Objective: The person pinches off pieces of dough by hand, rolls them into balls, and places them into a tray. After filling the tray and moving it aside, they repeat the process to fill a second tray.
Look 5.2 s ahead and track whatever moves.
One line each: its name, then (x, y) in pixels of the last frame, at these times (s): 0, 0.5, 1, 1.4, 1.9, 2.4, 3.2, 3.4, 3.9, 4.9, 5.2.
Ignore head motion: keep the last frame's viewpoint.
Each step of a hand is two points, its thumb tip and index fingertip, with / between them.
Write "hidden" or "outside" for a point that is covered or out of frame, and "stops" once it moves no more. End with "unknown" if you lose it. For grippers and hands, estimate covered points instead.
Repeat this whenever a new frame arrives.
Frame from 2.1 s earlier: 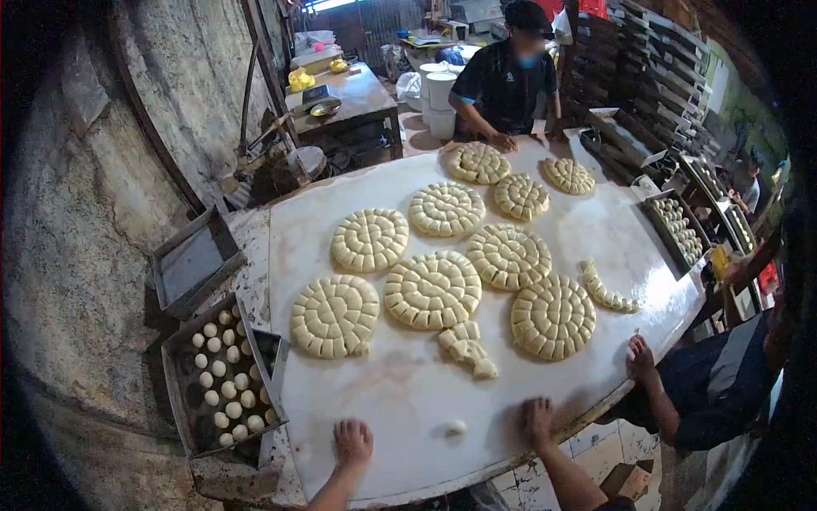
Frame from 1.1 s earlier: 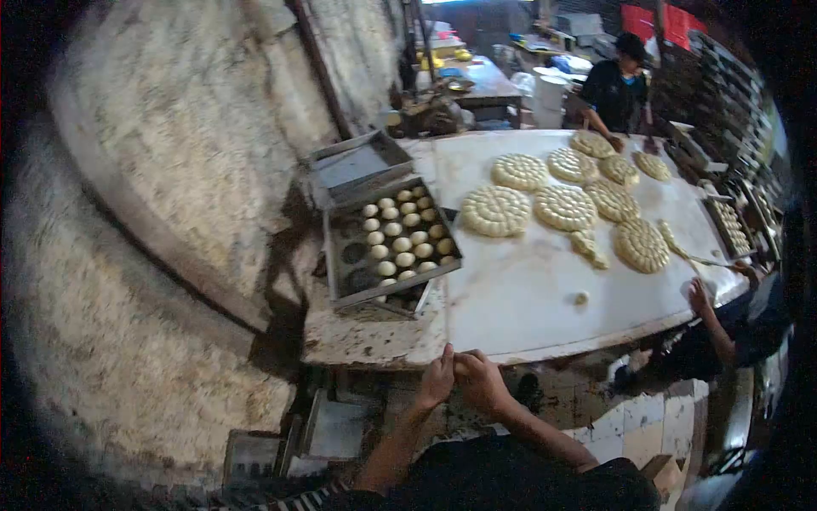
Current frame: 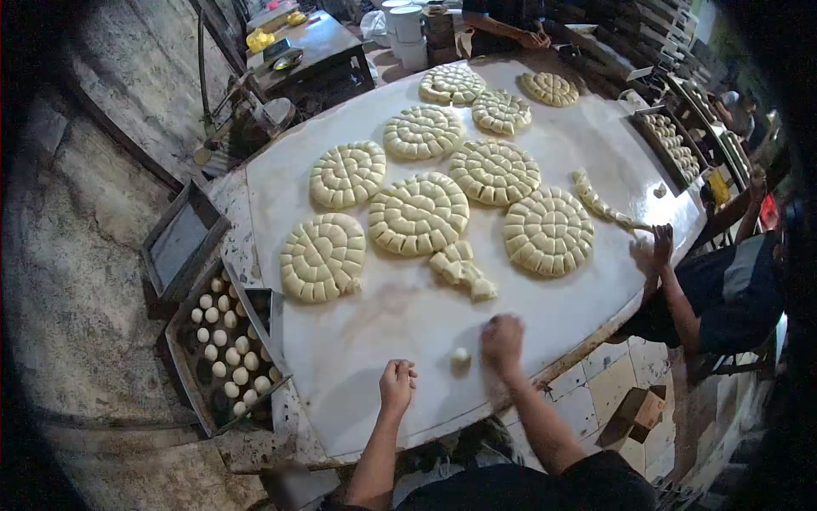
dough ball: (403, 374) (465, 359) (430, 392) (422, 387) (380, 398) (355, 419) (312, 503) (351, 474) (379, 409) (372, 386) (404, 392)
dough ball: (499, 335) (500, 346) (505, 360) (499, 355) (519, 351) (513, 352) (506, 353) (506, 353) (506, 353) (533, 341) (510, 363)
small dough scrap: hidden hidden hidden hidden hidden hidden hidden outside (453, 346) stops
left hand: (406, 359)/(411, 365) (474, 355)/(472, 349) (439, 379)/(434, 377) (430, 375)/(426, 375) (392, 391)/(386, 387) (358, 417)/(359, 410) (298, 489)/(321, 492) (333, 458)/(350, 471) (384, 405)/(374, 394) (384, 374)/(380, 375) (402, 376)/(399, 372)
right hand: (488, 336)/(492, 329) (491, 339)/(492, 333) (494, 351)/(496, 343) (490, 347)/(489, 339) (504, 350)/(504, 342) (492, 368)/(504, 354) outside/(306, 510) outside (465, 373)/(467, 364) (515, 345)/(515, 335) (497, 360)/(498, 347)

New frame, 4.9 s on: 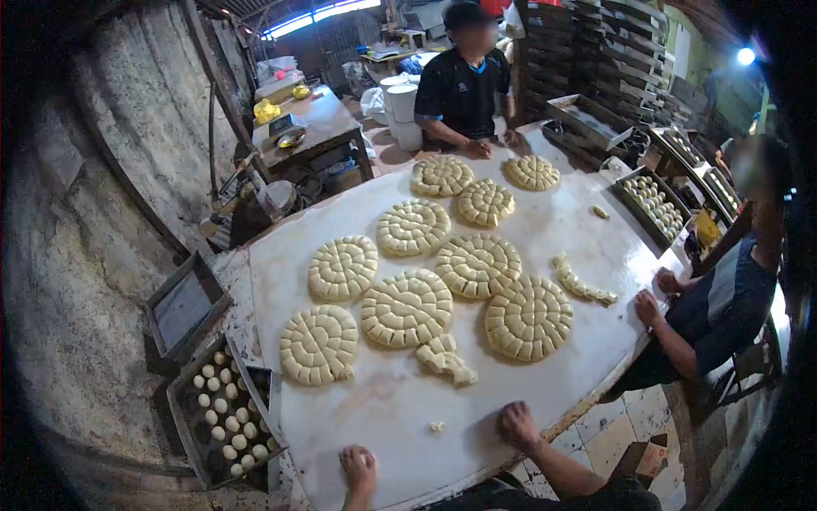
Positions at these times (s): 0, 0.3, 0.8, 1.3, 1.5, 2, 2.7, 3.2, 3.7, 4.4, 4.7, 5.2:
dough ball: (363, 460) (391, 465) (363, 473) (274, 483) (195, 474) (224, 474) stops
dough ball: (513, 419) (491, 440) (506, 431) (471, 441) (269, 461) hidden hidden (213, 481) stops
dough ball: hidden hidden hidden hidden hidden hidden hidden hidden hidden outside outside (358, 475)
dough ball: hidden hidden hidden hidden hidden hidden hidden hidden hidden outside outside (491, 453)
left hand: (374, 450)/(370, 451) (391, 452)/(388, 449) (372, 466)/(370, 463) (265, 482)/(271, 473) (200, 474)/(196, 465) (214, 481)/(215, 473) (212, 456)/(212, 452) (433, 364)/(426, 355) (427, 359)/(421, 350) outside outside (379, 474)/(375, 465)
right hand: (497, 423)/(496, 415) (479, 437)/(479, 426) (494, 428)/(494, 423) (460, 426)/(463, 421) (268, 459)/(271, 447) (215, 463)/(212, 452) (441, 462)/(445, 457) (451, 359)/(460, 357) (445, 366)/(449, 362) outside/(431, 507) outside/(408, 510) (483, 440)/(486, 437)

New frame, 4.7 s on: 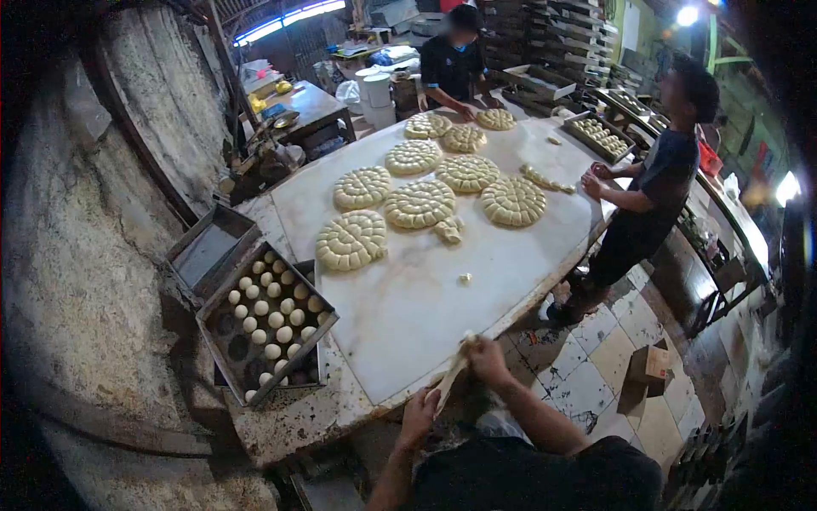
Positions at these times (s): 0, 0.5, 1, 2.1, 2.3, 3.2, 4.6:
dough ball: (434, 397) (408, 334) (407, 325) (419, 310) (395, 331) (333, 348) (253, 362)
dough ball: (468, 344) (515, 291) (520, 281) (494, 284) (525, 280) (474, 281) (241, 378)
left hand: (436, 387)/(434, 384) (428, 325)/(422, 318) (422, 315)/(417, 315) (422, 295)/(420, 296) (406, 315)/(403, 315) (323, 347)/(325, 340) (382, 285)/(374, 274)
right hand: (465, 344)/(464, 344) (505, 278)/(507, 277) (508, 279)/(505, 273) (487, 280)/(485, 271) (509, 284)/(507, 278) (466, 275)/(465, 274) (472, 244)/(471, 243)

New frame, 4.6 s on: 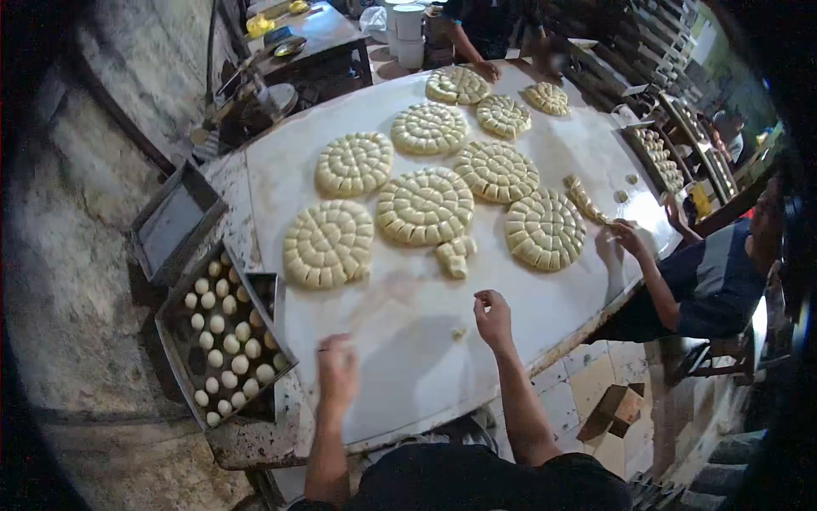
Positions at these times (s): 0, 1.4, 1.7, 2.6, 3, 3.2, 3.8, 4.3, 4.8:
small dough scrap: (458, 333) (458, 333) (458, 333) (458, 333) (458, 333) (458, 333) (444, 353) hidden hidden
dough ball: hidden (396, 447) (414, 440) (399, 346) (383, 348) (420, 368) (385, 422) (369, 450) (389, 406)
dough ball: hidden (413, 441) (502, 399) (516, 304) (524, 305) (506, 344) (517, 338) stops
left hand: (349, 347)/(341, 329) (401, 442)/(399, 445) (415, 435)/(412, 446) (406, 331)/(401, 333) (389, 333)/(383, 336) (428, 352)/(422, 352) (374, 395)/(386, 403) (357, 425)/(378, 435) (386, 388)/(395, 394)
right hand: (478, 299)/(478, 294) (406, 435)/(411, 433) (499, 390)/(499, 391) (506, 299)/(507, 294) (513, 308)/(515, 300) (494, 343)/(497, 334) (442, 353)/(443, 345) (369, 461)/(368, 452) (479, 409)/(479, 402)

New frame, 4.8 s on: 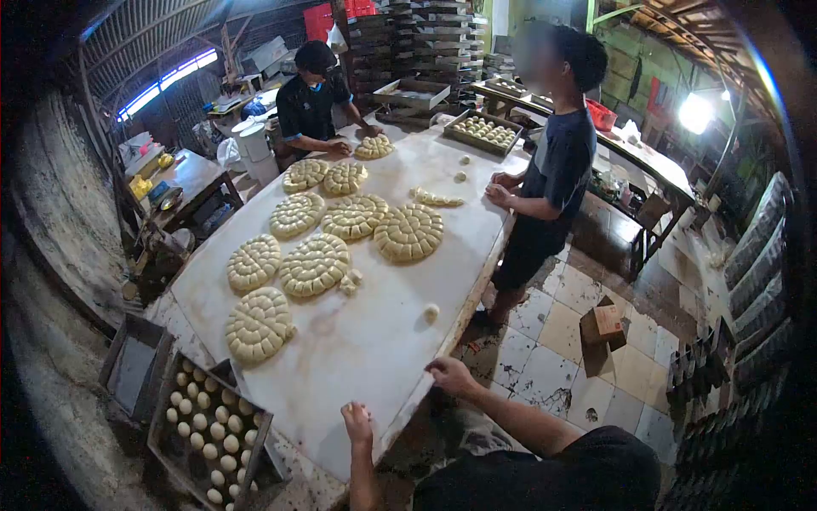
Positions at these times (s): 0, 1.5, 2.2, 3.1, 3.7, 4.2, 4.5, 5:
dough ball: (364, 415) (376, 389) (238, 491) (201, 458) stops
dough ball: (431, 313) (427, 320) (250, 408) (191, 463) (199, 484) stops
left hand: (350, 399)/(363, 404) (380, 376)/(377, 374) (232, 492)/(226, 484) (196, 475)/(185, 461) (339, 370)/(315, 363) (377, 349)/(353, 338) (377, 349)/(353, 339) (385, 431)/(375, 423)
right hand: (431, 370)/(428, 367) (419, 329)/(417, 326) (252, 403)/(250, 394) (386, 350)/(386, 345) (419, 307)/(415, 292) (422, 252)/(418, 239) (418, 249)/(413, 241) (402, 410)/(403, 400)

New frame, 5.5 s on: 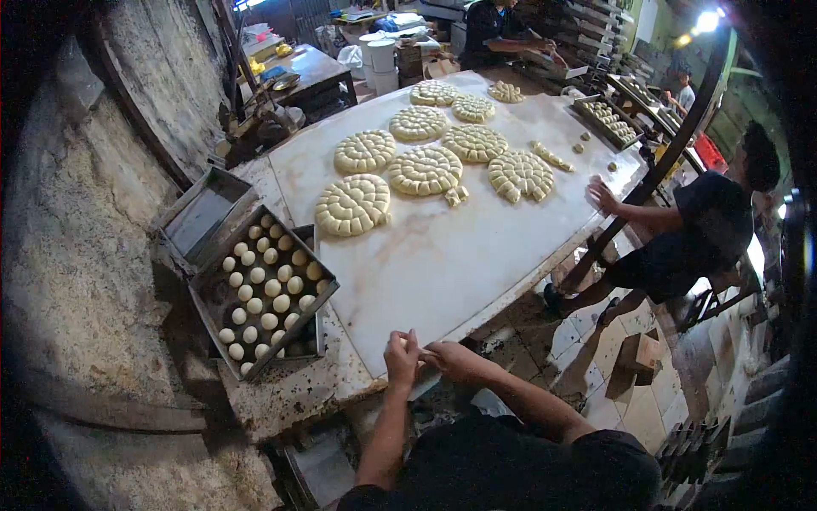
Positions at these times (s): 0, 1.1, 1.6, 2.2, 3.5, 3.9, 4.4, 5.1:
dough ball: (411, 347) (434, 269) (444, 280) (408, 309) hidden (404, 297) (407, 321) (403, 317)
dough ball: (430, 354) (469, 243) (471, 262) (488, 257) (420, 284) (489, 297) (465, 295) (468, 278)
left hand: (412, 328)/(406, 335) (443, 260)/(439, 259) (446, 275)/(443, 268) (419, 310)/(418, 302) (390, 234)/(389, 214) (415, 297)/(412, 293) (407, 314)/(405, 312) (410, 317)/(406, 312)
right hand: (427, 358)/(428, 348) (464, 246)/(461, 239) (466, 269)/(461, 263) (478, 254)/(478, 251) (418, 285)/(415, 277) (482, 291)/(481, 286) (456, 300)/(454, 294) (457, 274)/(458, 270)

